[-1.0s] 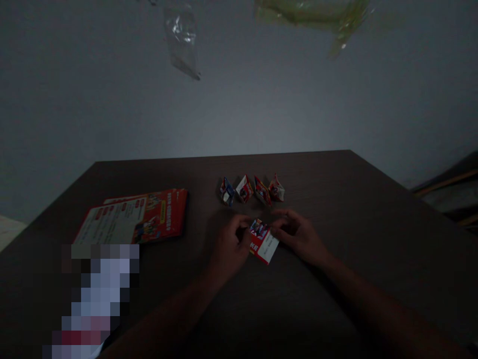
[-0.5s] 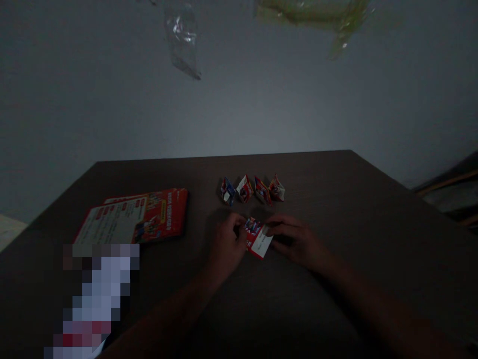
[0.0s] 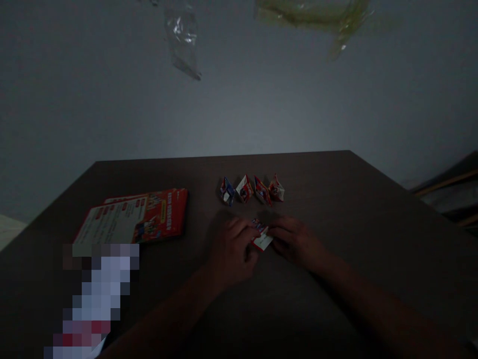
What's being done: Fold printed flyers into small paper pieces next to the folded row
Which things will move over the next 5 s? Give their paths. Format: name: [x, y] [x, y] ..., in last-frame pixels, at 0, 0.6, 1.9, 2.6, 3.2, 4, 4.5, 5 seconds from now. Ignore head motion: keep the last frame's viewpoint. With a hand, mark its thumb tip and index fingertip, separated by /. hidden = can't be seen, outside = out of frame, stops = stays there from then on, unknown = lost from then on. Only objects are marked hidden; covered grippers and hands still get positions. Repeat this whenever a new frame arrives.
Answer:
left hand: [250, 249]/[261, 237] [258, 249]/[262, 240] [247, 240]/[245, 241] [249, 238]/[248, 242] [250, 235]/[246, 239] stops
right hand: [273, 240]/[266, 236] [271, 244]/[262, 238] [272, 239]/[268, 239] [269, 237]/[271, 240] [267, 231]/[270, 237] stops

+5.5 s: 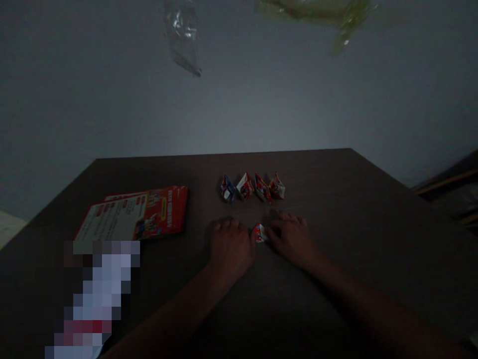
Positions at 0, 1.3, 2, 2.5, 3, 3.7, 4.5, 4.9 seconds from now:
left hand: [254, 232]/[245, 235] [252, 239]/[261, 228] stops
right hand: [267, 228]/[272, 235] [268, 228]/[272, 235] [263, 230]/[271, 228] [265, 236]/[268, 231] [265, 237]/[268, 231] [269, 237]/[268, 230] [273, 237]/[273, 230] [275, 237]/[275, 230]

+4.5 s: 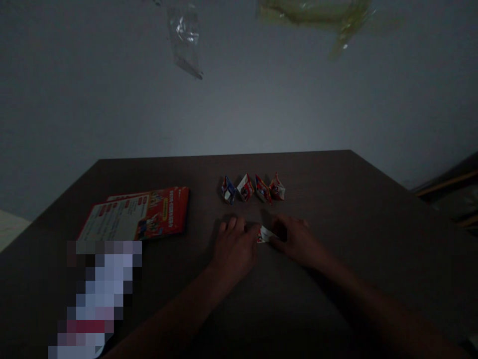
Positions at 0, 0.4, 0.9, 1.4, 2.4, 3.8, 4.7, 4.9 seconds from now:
left hand: [254, 238]/[261, 227] [254, 239]/[261, 227] [254, 239]/[261, 227] [254, 239]/[261, 227] [258, 235]/[262, 234] [262, 236]/[265, 234] [266, 240]/[270, 238] [267, 242]/[270, 241]
right hand: [273, 238]/[273, 231] [276, 237]/[276, 231] [280, 238]/[278, 230] [283, 240]/[279, 236] [277, 236]/[273, 229] [281, 237]/[279, 236] [277, 241]/[272, 236] [276, 242]/[272, 240]

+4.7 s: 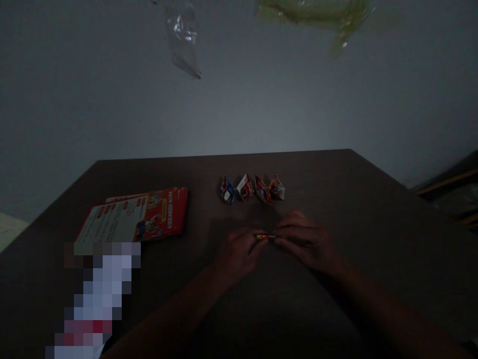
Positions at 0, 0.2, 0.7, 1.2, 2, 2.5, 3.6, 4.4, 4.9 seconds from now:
folded red and white flyer: [266, 236] [267, 238] [267, 240] [266, 242] [266, 245] [263, 248] [267, 233] [264, 238] [266, 240]
left hand: [267, 241]/[270, 238] [268, 243]/[270, 242] [267, 245]/[271, 245] [264, 247]/[270, 250] [262, 249]/[266, 255] [260, 251]/[266, 254] [264, 237]/[267, 234] [260, 228]/[263, 235] [263, 229]/[263, 241]
right hand: [277, 242]/[272, 236] [276, 242]/[272, 241] [274, 244]/[271, 243] [272, 247]/[267, 244] [269, 249]/[265, 248] [269, 252]/[265, 250] [288, 233]/[287, 232] [273, 232]/[269, 236] [270, 232]/[268, 236]

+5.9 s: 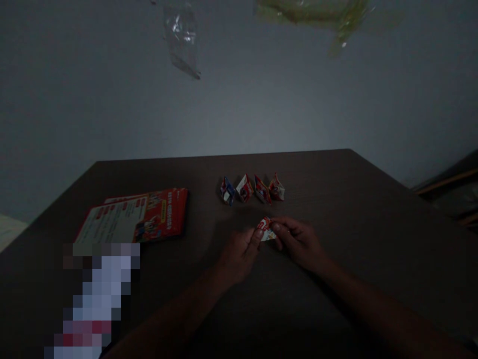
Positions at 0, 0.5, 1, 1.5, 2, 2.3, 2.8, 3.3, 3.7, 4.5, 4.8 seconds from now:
folded red and white flyer: [266, 230] [266, 229] [262, 228] [258, 227] [257, 228] [259, 228] [261, 229] [266, 234] [273, 234] [275, 244] [277, 246]
left hand: [262, 230]/[260, 251] [269, 242]/[265, 237] [267, 240]/[261, 222] [265, 237]/[264, 225] [264, 236]/[264, 226] [264, 236]/[264, 226] [264, 237]/[264, 225] [264, 240]/[270, 222] [263, 237]/[271, 221] [264, 228]/[265, 239] [266, 230]/[265, 243]
right hand: [274, 227]/[264, 227] [278, 223]/[269, 210] [274, 228]/[263, 218] [269, 240]/[255, 221] [270, 238]/[255, 221] [271, 236]/[256, 220] [271, 237]/[261, 220] [270, 241]/[269, 229] [274, 237]/[271, 227] [270, 244]/[271, 231] [269, 245]/[273, 232]

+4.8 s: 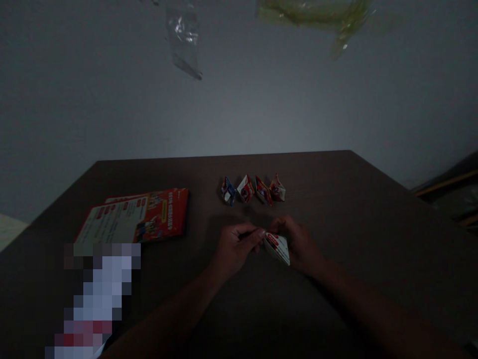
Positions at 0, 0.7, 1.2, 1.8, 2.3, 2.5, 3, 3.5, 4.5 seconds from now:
folded red and white flyer: [278, 246] [280, 247] [279, 245] [268, 228] [268, 227] [267, 227] [262, 229] [256, 228] [256, 232]
left hand: [267, 230]/[266, 243] [268, 234]/[272, 242] [266, 233]/[267, 246] [256, 223]/[259, 234] [257, 225]/[261, 226] [259, 226]/[262, 226] [266, 234]/[267, 231] [264, 230]/[260, 228] [266, 234]/[264, 230]
right hand: [270, 245]/[274, 233] [270, 248]/[277, 234] [267, 246]/[275, 228] [280, 237]/[267, 218] [275, 236]/[271, 216] [273, 236]/[271, 219] [271, 242]/[268, 225] [270, 235]/[266, 233] [270, 238]/[269, 246]

